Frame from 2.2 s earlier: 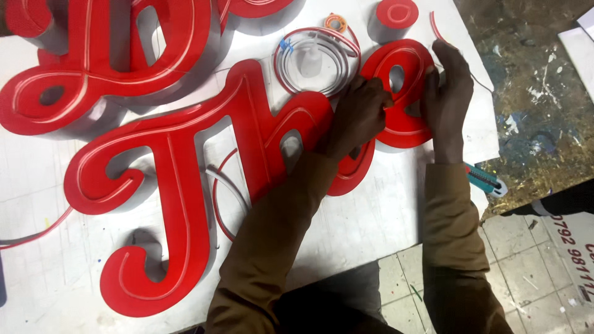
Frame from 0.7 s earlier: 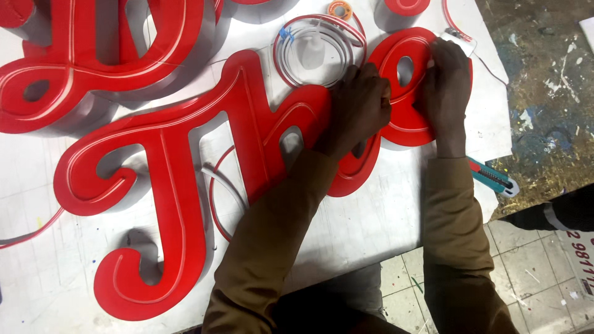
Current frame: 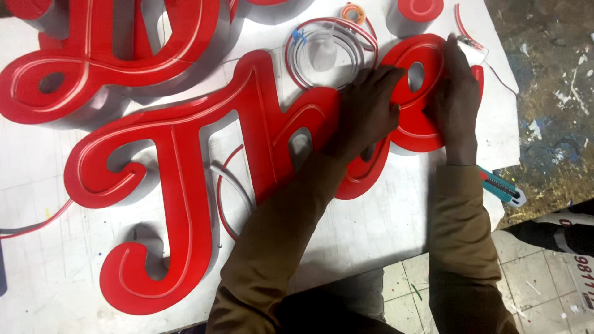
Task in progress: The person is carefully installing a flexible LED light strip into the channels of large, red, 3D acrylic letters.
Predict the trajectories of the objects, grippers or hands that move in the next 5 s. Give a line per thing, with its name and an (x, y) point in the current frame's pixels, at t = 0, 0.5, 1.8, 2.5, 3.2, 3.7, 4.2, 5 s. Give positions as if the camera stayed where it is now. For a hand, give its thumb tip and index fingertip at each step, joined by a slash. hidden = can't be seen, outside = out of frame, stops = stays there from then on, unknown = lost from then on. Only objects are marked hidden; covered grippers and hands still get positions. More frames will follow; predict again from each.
left hand: (392, 104)/(403, 73) (393, 104)/(399, 64) (391, 97)/(395, 70) (396, 102)/(397, 65) (399, 102)/(400, 63) (397, 104)/(397, 64) (399, 106)/(397, 59) (395, 104)/(396, 56)
right hand: (437, 73)/(452, 38) (447, 67)/(436, 54) (420, 66)/(420, 44) (442, 73)/(435, 52) (407, 96)/(434, 44) (421, 68)/(442, 40) (416, 66)/(451, 28) (415, 66)/(427, 45)

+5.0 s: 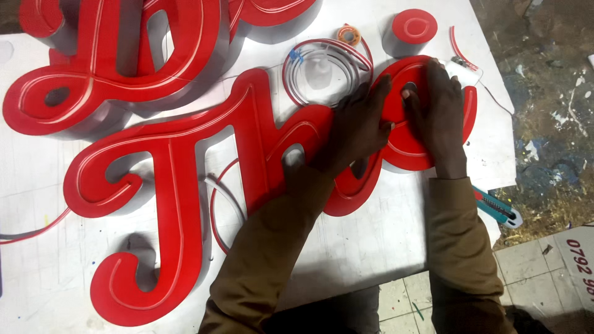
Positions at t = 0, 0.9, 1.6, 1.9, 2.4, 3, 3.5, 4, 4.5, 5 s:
short red-and-white LED strip piece: (212, 201) (212, 201) (212, 201) (212, 201) (212, 201) (212, 201) (212, 201) (212, 201) (212, 201) (199, 236)
left hand: (389, 123)/(390, 77) (389, 128)/(390, 82) (389, 125)/(392, 88) (367, 117)/(394, 109) (356, 67)/(404, 47) (190, 158)/(267, 91) (145, 209)/(192, 132) (180, 181)/(200, 118) (225, 193)/(232, 171) (201, 174)/(211, 168)
right hand: (409, 88)/(421, 68) (427, 88)/(434, 68) (442, 83)/(445, 66) (450, 81)/(443, 74) (453, 86)/(444, 68) (301, 278)/(286, 231) (253, 300)/(277, 223) (253, 306)/(266, 216) (288, 237)/(290, 198) (322, 231)/(330, 182)

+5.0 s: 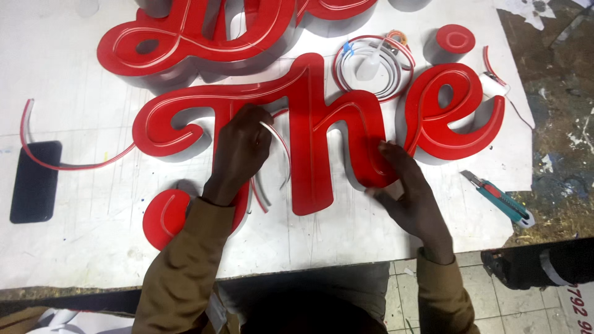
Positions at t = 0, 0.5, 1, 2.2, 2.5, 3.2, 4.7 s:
red 3D letters "The": (310, 134) (287, 141) (202, 147) stops
short red-and-white LED strip piece: (253, 181) (270, 184) (262, 170) (315, 169) (326, 180) (343, 176) (344, 108)
short red-and-white LED strip piece: (284, 148) (327, 181) (309, 170) (323, 166) (330, 174) (330, 188) (320, 174)
left hand: (262, 129)/(272, 124) (300, 163)/(313, 159) (292, 133)/(304, 131) (292, 117)/(286, 90) (327, 156)/(325, 155) (326, 158)/(321, 158) (295, 169)/(304, 156)
right hand: (363, 190)/(378, 147) (342, 204)/(349, 163) (258, 214)/(263, 173) (354, 177)/(349, 164) (353, 189)/(347, 181) (384, 178)/(371, 174) (392, 125)/(389, 117)

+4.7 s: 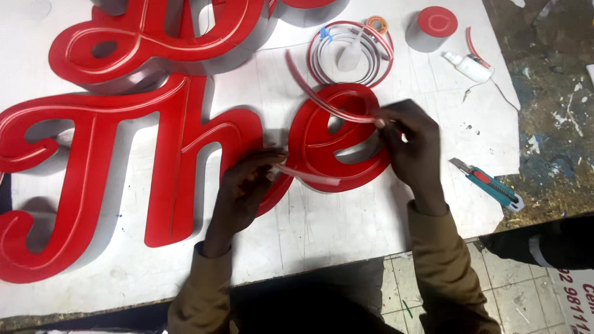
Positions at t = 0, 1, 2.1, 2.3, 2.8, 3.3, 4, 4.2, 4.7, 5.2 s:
short red-and-white LED strip piece: (323, 104) (336, 195) (347, 184) (351, 175) (352, 172) (355, 173) (352, 174) stops
short red-and-white LED strip piece: (304, 174) (275, 128) stops
left hand: (276, 173)/(285, 158) (314, 170)/(306, 157) (310, 164)/(306, 160) (314, 164)/(309, 160) (314, 164)/(310, 158) (315, 162)/(310, 156) (316, 167)/(306, 158) (317, 164)/(308, 161) (316, 160)/(307, 150) (318, 170)/(299, 152)
right hand: (375, 118)/(371, 110) (381, 212)/(369, 205) (396, 172)/(389, 166) (395, 153)/(388, 146) (393, 153)/(391, 141) (381, 161)/(389, 149) (382, 160)/(391, 151) (382, 159)/(392, 149) stops

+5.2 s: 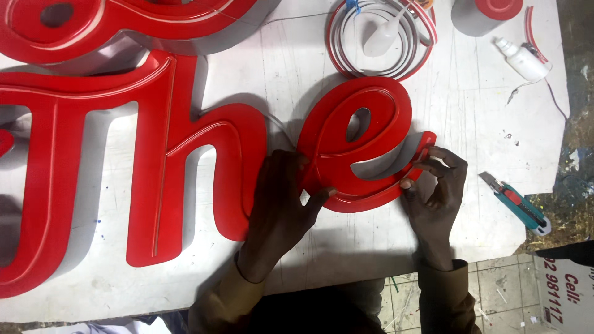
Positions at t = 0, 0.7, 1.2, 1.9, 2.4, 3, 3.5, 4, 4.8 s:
short red-and-white LED strip piece: (368, 196) (369, 193) (370, 195) (370, 192) (369, 193) (370, 194) (363, 195) (352, 193) (372, 190)
left hand: (332, 189)/(310, 165) (337, 192)/(320, 178) (334, 187)/(317, 171) (335, 189)/(316, 166) (333, 187)/(318, 168) (332, 190)/(316, 169) stops
right hand: (405, 178)/(426, 165) (402, 174)/(423, 156) (402, 174)/(453, 147) (400, 173)/(435, 144) (404, 175)/(439, 145) (391, 183)/(418, 152) (363, 202)/(373, 195) (354, 196)/(354, 197) (382, 189)/(404, 163)

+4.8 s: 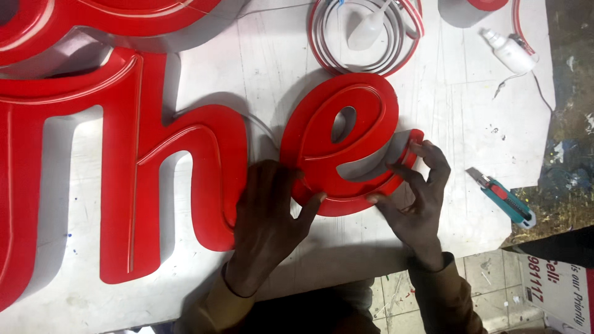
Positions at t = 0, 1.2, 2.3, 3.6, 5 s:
short red-and-white LED strip piece: (357, 195) (356, 194) (355, 197) (355, 202) (314, 135)
left hand: (320, 193)/(301, 179) (318, 190)/(291, 181) (316, 191)/(297, 184) (314, 202)/(299, 185) (222, 121)/(215, 111)
right hand: (368, 192)/(390, 165) (389, 180)/(406, 149) (389, 181)/(406, 152) (373, 194)/(396, 163) (379, 108)/(389, 79)

